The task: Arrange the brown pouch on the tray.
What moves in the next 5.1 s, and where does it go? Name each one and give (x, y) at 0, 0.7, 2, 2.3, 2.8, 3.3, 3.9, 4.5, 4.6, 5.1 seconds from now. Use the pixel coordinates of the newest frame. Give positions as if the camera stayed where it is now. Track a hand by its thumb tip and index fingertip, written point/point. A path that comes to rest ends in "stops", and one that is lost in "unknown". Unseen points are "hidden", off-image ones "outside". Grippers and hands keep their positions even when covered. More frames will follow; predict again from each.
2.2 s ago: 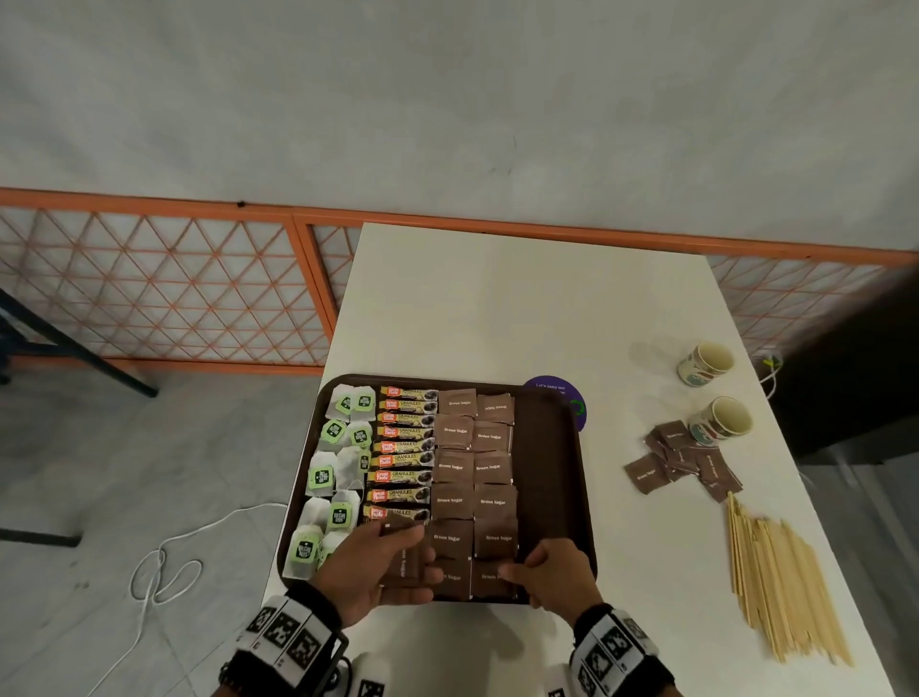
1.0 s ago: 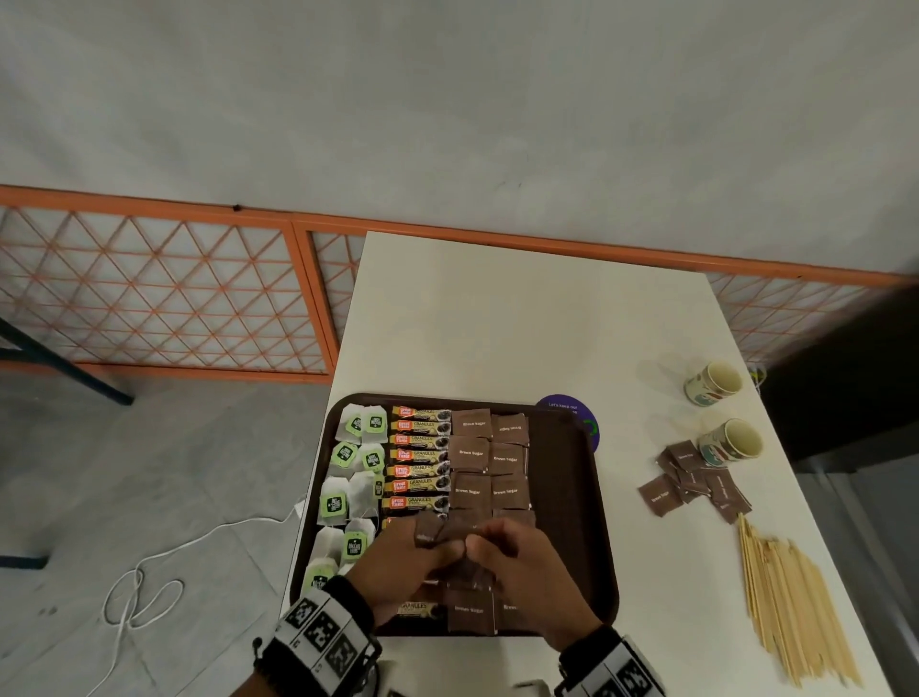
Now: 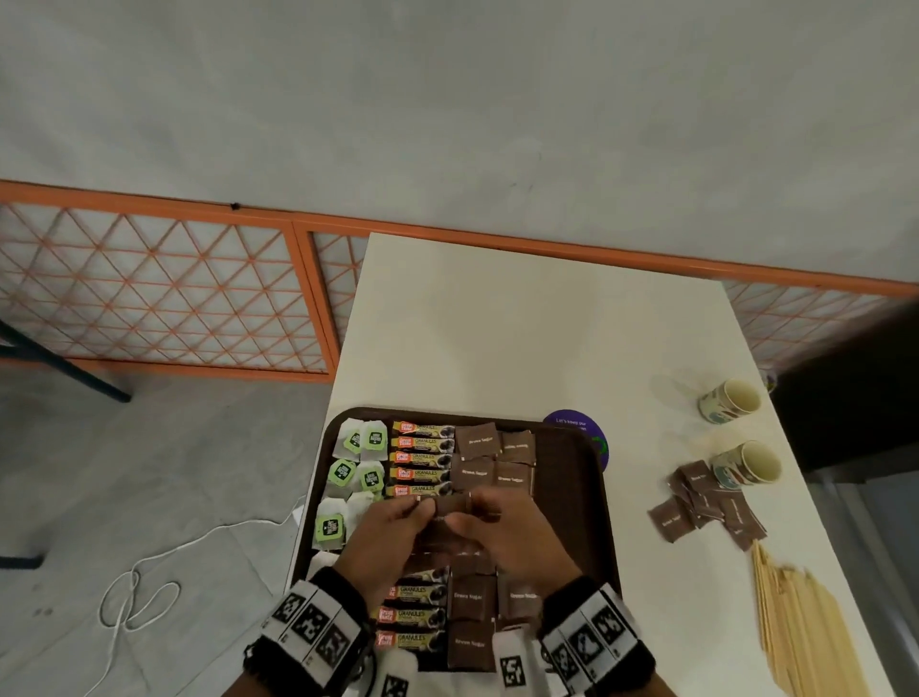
small stack of brown sugar pouches: (452, 510) (507, 491) hidden hidden hidden hidden hidden hidden hidden hidden
bunch of brown sugar pouches: (694, 481) (694, 481) (694, 481) (694, 481) (678, 501) (668, 505) (682, 484) (549, 520) (555, 529) (559, 531)
few brown sugar pouches: (738, 516) (738, 516) (739, 529) (690, 516) (680, 518) (666, 539) (639, 527) (663, 520) (637, 522) (567, 518)
left hand: (430, 503)/(449, 509) (499, 501)/(495, 504) (670, 540)/(654, 542) (687, 524)/(672, 508) (679, 505)/(640, 462) (655, 494)/(621, 461) (679, 486)/(671, 477) (547, 517)/(570, 514) (550, 526)/(569, 515) (551, 521)/(553, 504)
right hand: (447, 515)/(447, 520) (520, 492)/(512, 497) (695, 518)/(692, 494) (707, 517)/(715, 507) (688, 529)/(708, 523) (671, 542)/(686, 538) (655, 546)/(676, 534) (668, 547)/(675, 539) (652, 556)/(651, 536) (614, 489)/(571, 518)

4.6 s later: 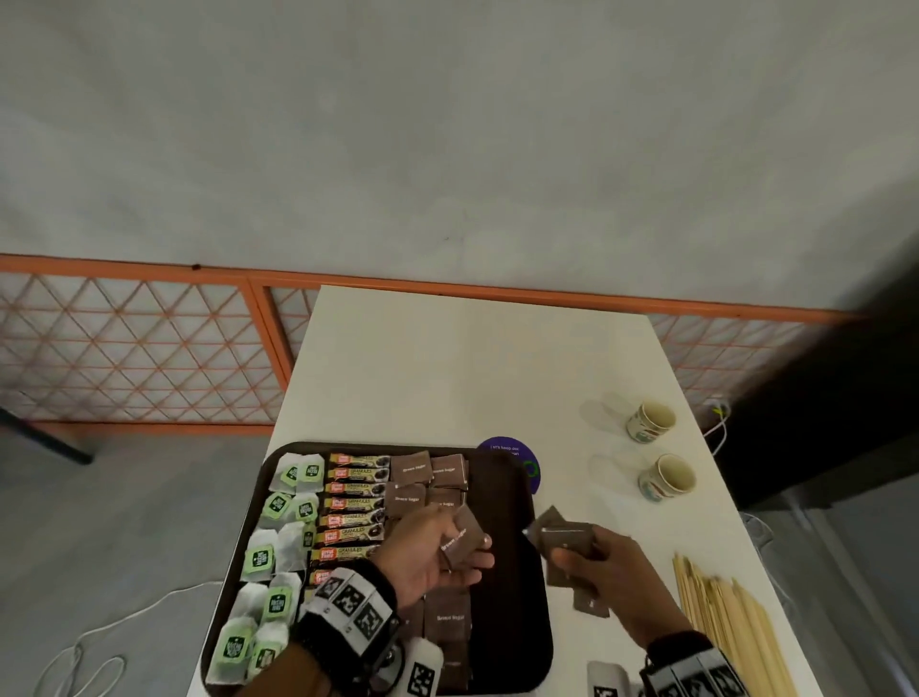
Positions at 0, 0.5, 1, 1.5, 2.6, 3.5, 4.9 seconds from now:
bunch of brown sugar pouches: (462, 537) (456, 533) (409, 561) (391, 609) (341, 600) (334, 617) (316, 616)
few brown sugar pouches: (560, 537) (487, 532) (610, 558) stops
left hand: (457, 535)/(477, 525) (450, 525)/(457, 512) (415, 574)/(425, 553) (407, 624)/(415, 602) (347, 596)/(358, 581) (339, 590)/(349, 587) (313, 612)/(338, 589)
right hand: (555, 559)/(556, 541) (500, 489)/(467, 520) (411, 590)/(420, 550) (417, 621)/(411, 610) (455, 506)/(454, 504) (417, 549)/(412, 559) (394, 529)/(391, 511)

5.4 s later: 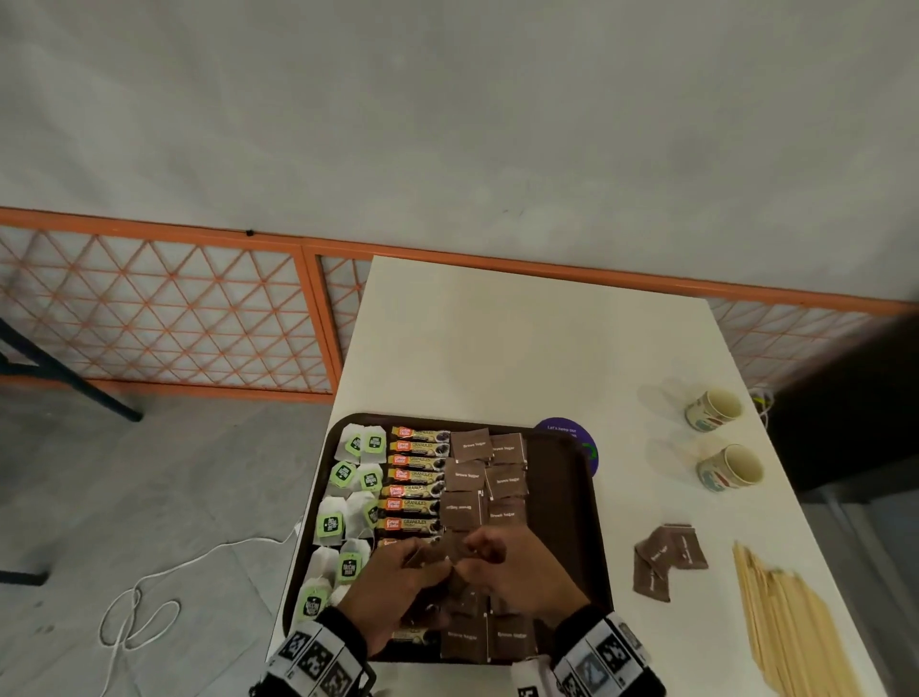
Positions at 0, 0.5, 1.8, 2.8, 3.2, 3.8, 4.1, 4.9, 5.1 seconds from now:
bunch of brown sugar pouches: (444, 560) (424, 577) hidden hidden hidden hidden hidden hidden hidden
few brown sugar pouches: (676, 548) (676, 548) (674, 542) (664, 535) (665, 535) (663, 534) (661, 535) (664, 533) (599, 527)
left hand: (450, 567)/(452, 566) (422, 566)/(447, 550) (533, 579)/(521, 592) (493, 533)/(443, 525) (470, 527)/(463, 537) (523, 534)/(549, 499) (512, 531)/(539, 504) (678, 554)/(672, 546) (614, 547)/(604, 540)
right hand: (457, 565)/(455, 553) (509, 518)/(511, 528) (657, 535)/(708, 539) (645, 542)/(662, 542) (646, 543)/(663, 544) (646, 542)/(663, 542) (647, 543)/(661, 541) (698, 511)/(667, 545) (666, 595)/(665, 552)

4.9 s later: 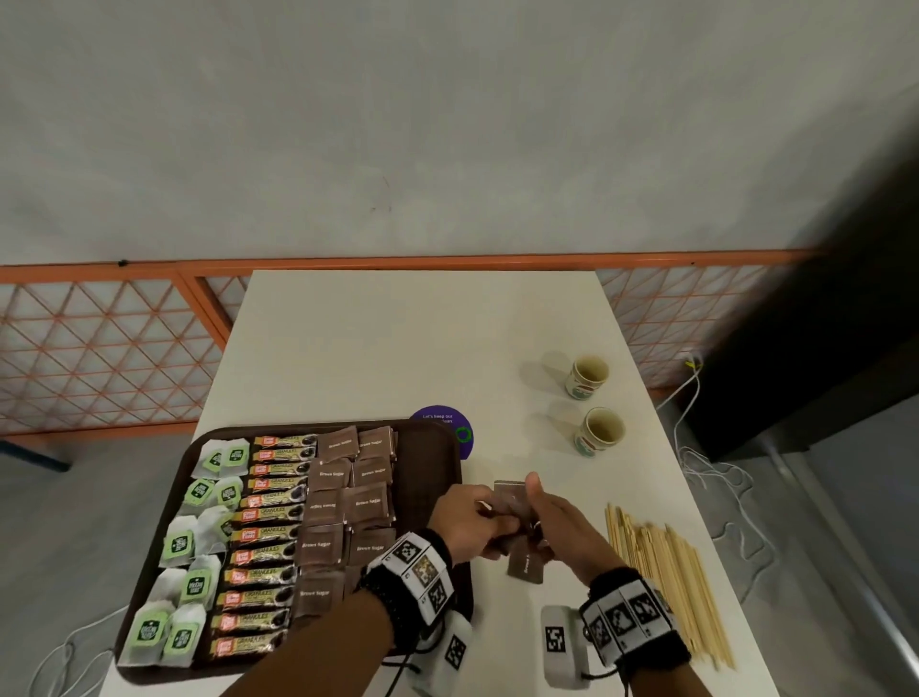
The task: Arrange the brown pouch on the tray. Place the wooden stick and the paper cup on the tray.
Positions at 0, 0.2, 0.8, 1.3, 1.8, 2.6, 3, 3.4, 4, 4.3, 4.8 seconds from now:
bundle of wooden sticks: (672, 583) (672, 583) (672, 583) (672, 583) (672, 583) (672, 583) (672, 583) (672, 583) (634, 574) (619, 568) (598, 556)
few brown sugar pouches: (513, 503) (453, 506) (356, 600) (299, 575) (257, 623) (318, 577) stops
brown sugar pouch: (526, 563) (528, 556) (415, 557) (364, 542) stops
left hand: (514, 522)/(513, 514) (452, 524)/(447, 518) (336, 620)/(344, 604) (257, 589)/(275, 583) (224, 614)/(242, 614) (257, 626)/(266, 607) (316, 603)/(290, 619) (549, 569)/(526, 576) (613, 541)/(603, 563) (611, 536)/(603, 561) (598, 544)/(595, 556)
right hand: (527, 476)/(502, 514) (528, 565)/(533, 523) (415, 557)/(410, 557) (332, 528)/(339, 530) (327, 618)/(333, 633) (367, 617)/(360, 635) (424, 602)/(433, 613) (670, 587)/(722, 602) (624, 558)/(659, 574) (618, 555)/(641, 570) (583, 552)/(604, 560)

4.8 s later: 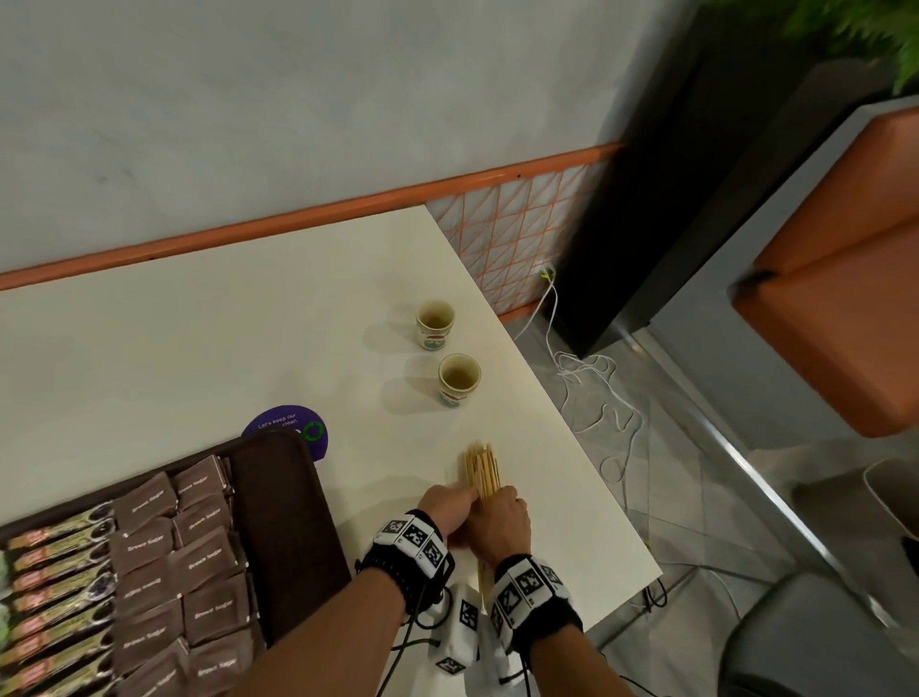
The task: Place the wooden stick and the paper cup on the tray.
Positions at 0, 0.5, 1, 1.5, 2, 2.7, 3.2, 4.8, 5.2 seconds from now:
bundle of wooden sticks: (485, 503) (483, 511) (529, 509) (537, 535) (524, 530) (470, 488) (478, 439) outside (297, 598)
left hand: (479, 495)/(480, 507) (465, 492)/(476, 509) (470, 488)/(428, 482) (448, 511)/(457, 481) (447, 493)/(444, 467) (453, 494)/(444, 470) (392, 459)/(415, 482) (156, 683)/outside (64, 680)/(62, 687)
right hand: (468, 508)/(491, 505) (458, 497)/(471, 510) (515, 510)/(510, 517) (524, 528)/(516, 535) (511, 527)/(506, 534) (444, 464)/(429, 472) (443, 414)/(448, 421) outside (262, 619)/(260, 618)

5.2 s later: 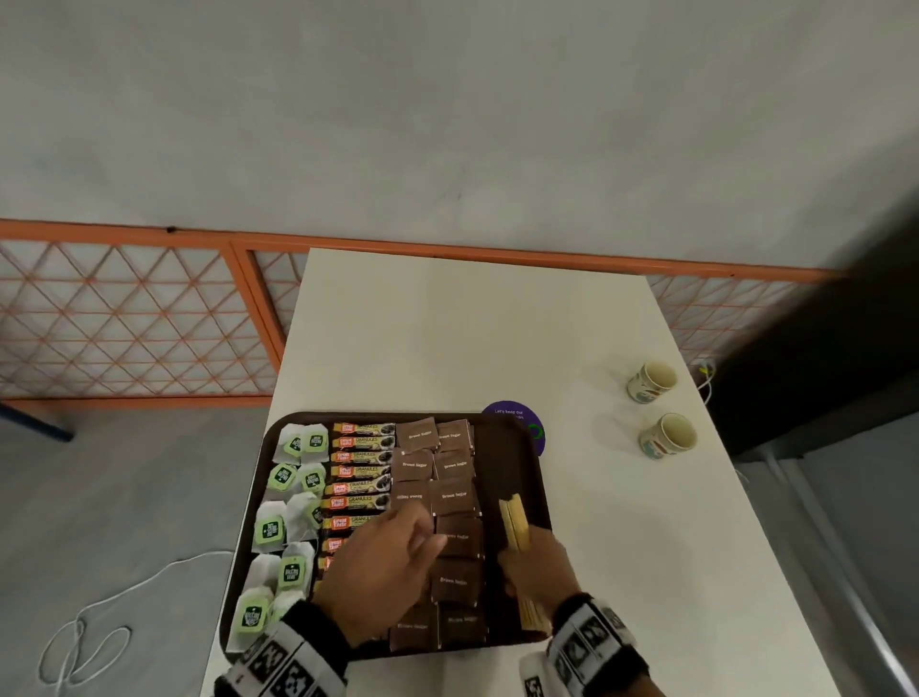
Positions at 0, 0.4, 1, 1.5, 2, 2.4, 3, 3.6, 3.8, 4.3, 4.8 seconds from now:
dark brown tray: (392, 532) (392, 532) (392, 532) (401, 531) (408, 511) (416, 436) (419, 429) (410, 431) stops
bundle of wooden sticks: (521, 558) (518, 549) (513, 554) (512, 449) stops
printed paper cup: (668, 435) (668, 435) (668, 435) (668, 435) (668, 435) (668, 435) (668, 435) (668, 435) (668, 435) (669, 438) (680, 454)
left hand: (446, 531)/(434, 536) (370, 578)/(356, 584) (347, 597)/(335, 606) (237, 589)/(227, 595) (252, 616)/(247, 613) (276, 511)/(271, 502) (284, 518)/(276, 497) (290, 445)/(278, 463) (395, 381)/(353, 420) (611, 419)/(595, 424) (673, 399)/(644, 371)
right hand: (506, 559)/(504, 558) (500, 549)/(529, 534) (502, 549)/(515, 522) (554, 586)/(556, 586) (555, 577)/(561, 587) (547, 497)/(551, 496) (548, 488)/(550, 489) (622, 573)/(616, 589) (660, 562)/(663, 578) (650, 449)/(662, 429) (654, 470)/(674, 440)

